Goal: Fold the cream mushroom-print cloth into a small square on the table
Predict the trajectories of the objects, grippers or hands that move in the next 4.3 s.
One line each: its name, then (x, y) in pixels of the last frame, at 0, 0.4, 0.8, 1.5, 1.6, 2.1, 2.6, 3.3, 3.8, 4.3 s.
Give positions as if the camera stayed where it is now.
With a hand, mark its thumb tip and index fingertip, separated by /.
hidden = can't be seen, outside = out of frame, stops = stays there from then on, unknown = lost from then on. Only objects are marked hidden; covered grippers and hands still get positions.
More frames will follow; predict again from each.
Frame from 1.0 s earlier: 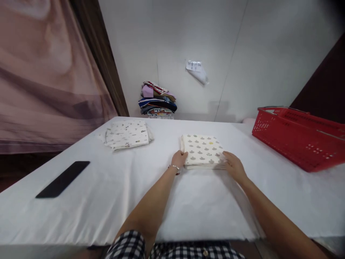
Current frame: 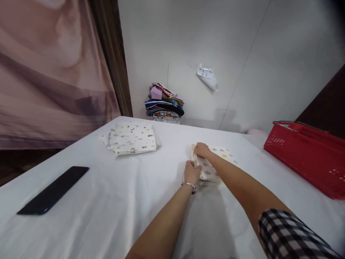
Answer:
left hand: (199, 167)/(195, 163) (201, 166)/(195, 162) (200, 167)/(197, 163) (196, 162)/(191, 160) (195, 164)/(191, 161) (202, 163)/(199, 165) (199, 164)/(199, 170) (199, 167)/(197, 165) stops
right hand: (197, 151)/(196, 152) (196, 151)/(196, 153) (189, 155)/(194, 150) (196, 153)/(197, 153) (196, 153)/(197, 154) (194, 154)/(194, 152) (225, 145)/(224, 145) (226, 148)/(228, 149) (198, 145)/(195, 142) (194, 150)/(193, 149)

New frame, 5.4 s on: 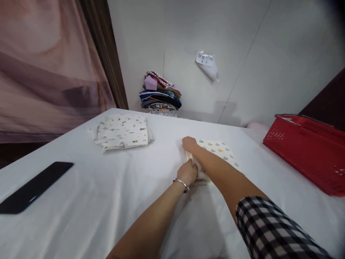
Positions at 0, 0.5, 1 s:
right hand: (185, 145)/(183, 144) (187, 147)/(187, 143) (190, 157)/(189, 154)

